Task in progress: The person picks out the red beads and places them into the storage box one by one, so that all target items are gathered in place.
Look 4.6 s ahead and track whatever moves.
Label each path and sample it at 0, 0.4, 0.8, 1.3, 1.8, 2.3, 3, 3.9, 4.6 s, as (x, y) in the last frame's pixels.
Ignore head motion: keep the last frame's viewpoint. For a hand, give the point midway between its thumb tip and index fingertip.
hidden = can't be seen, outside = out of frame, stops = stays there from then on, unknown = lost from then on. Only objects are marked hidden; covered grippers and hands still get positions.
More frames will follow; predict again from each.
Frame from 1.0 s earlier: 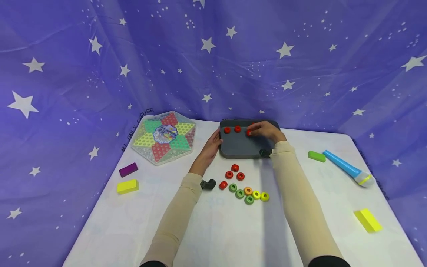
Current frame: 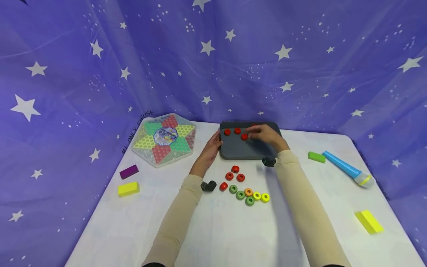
red ring bead: (240, 177) (240, 177) (240, 177) (240, 177) (242, 177) (247, 169) (267, 140) (264, 131) (266, 133)
right hand: (250, 134) (251, 144) (250, 164) (242, 179) (241, 181) (249, 171) (270, 140) (267, 132) (268, 135)

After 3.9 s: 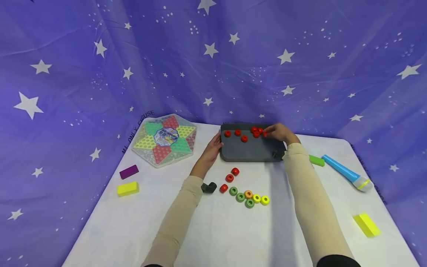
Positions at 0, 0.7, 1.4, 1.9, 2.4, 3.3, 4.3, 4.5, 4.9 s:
red ring bead: (235, 171) (235, 171) (235, 171) (235, 171) (236, 171) (244, 179) (255, 178) (255, 170) (253, 144)
right hand: (268, 135) (268, 137) (265, 134) (246, 162) (236, 174) (240, 174) (254, 184) (254, 175) (253, 147)

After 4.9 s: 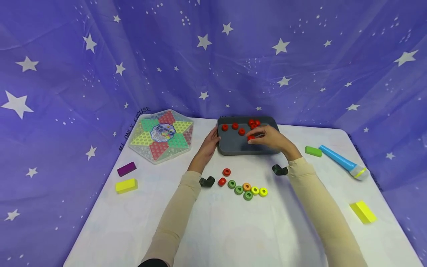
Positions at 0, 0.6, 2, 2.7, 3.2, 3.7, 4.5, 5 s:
red ring bead: (250, 138) (249, 127) stops
red ring bead: (226, 172) (226, 172) (226, 172) (226, 172) (226, 172) (228, 173) (234, 136) (233, 130)
right hand: (250, 141) (248, 127) (248, 130) (240, 147) (230, 170) (228, 177) (234, 137) (235, 130)

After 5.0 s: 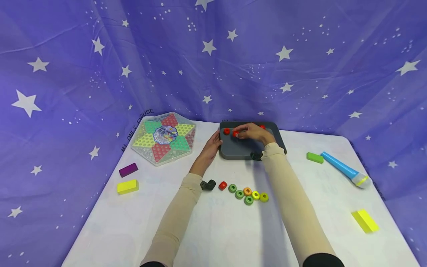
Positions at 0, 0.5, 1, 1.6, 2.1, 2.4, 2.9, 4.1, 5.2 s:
red ring bead: (222, 185) (222, 185) (222, 185) (222, 185) (222, 185) (222, 185) (222, 185) (234, 175) (254, 137)
right hand: (237, 134) (237, 135) (240, 135) (241, 138) (237, 133) (232, 145) (227, 178) (235, 177) (256, 136)

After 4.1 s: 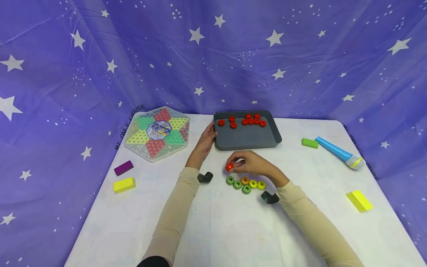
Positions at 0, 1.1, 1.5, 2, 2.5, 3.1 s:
red ring bead: (230, 167) (248, 128) (243, 129) stops
right hand: (231, 169) (251, 127) (247, 128) stops

